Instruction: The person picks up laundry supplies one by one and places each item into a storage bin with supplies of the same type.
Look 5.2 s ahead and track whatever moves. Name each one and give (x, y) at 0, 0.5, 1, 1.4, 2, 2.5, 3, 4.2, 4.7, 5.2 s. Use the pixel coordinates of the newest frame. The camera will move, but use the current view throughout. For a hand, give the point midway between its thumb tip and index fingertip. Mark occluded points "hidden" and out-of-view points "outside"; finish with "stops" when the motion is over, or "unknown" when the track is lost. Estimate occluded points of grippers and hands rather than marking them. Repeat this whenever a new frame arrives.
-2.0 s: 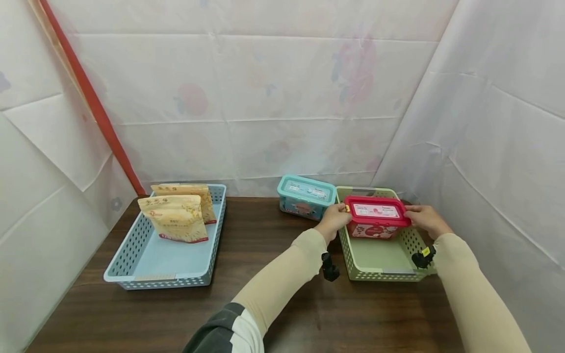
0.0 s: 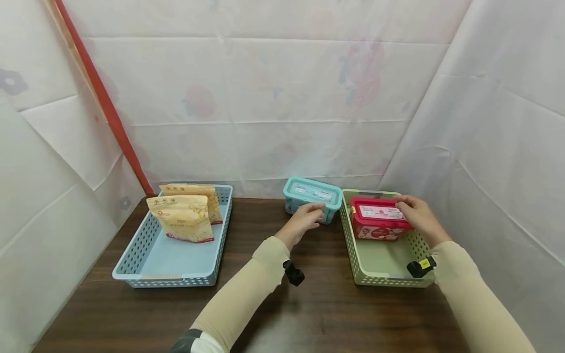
light blue laundry pod box: (313, 199) (313, 199) (313, 199) (313, 199) (313, 199) (313, 199) (310, 201) (305, 214) stops
left hand: (317, 209) (296, 199) (284, 193) (273, 186) (274, 181) (278, 186) (276, 190) (265, 204) stops
right hand: (389, 200) (366, 200) (346, 201) (337, 200) (333, 199) (331, 204) (332, 200) (330, 211) (329, 210) (327, 216)

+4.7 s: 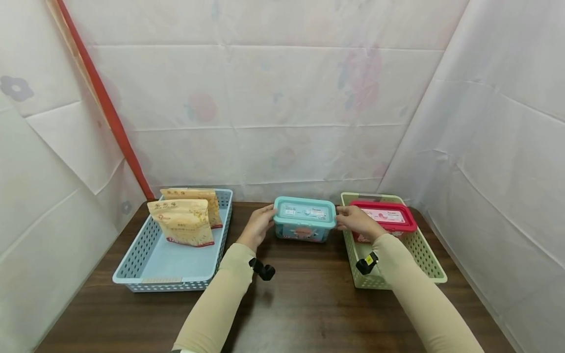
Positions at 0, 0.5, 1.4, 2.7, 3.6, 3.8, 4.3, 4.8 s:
light blue laundry pod box: (305, 218) (303, 218) (304, 214) (335, 211) (383, 221) (388, 224) (395, 233) (401, 235)
left hand: (269, 207) (268, 209) (266, 204) (293, 199) (337, 208) (342, 212) (351, 221) (361, 222)
right hand: (328, 213) (326, 219) (328, 214) (364, 208) (413, 220) (420, 224) (427, 235) (432, 237)

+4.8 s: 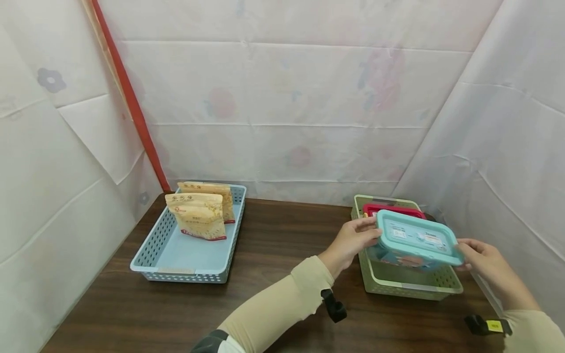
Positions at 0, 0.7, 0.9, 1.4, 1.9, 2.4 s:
light blue laundry pod box: (417, 241) (414, 251) (413, 255) (411, 257) stops
left hand: (375, 226) (372, 239) (370, 242) (370, 244) stops
right hand: (449, 245) (444, 251) (441, 254) stops

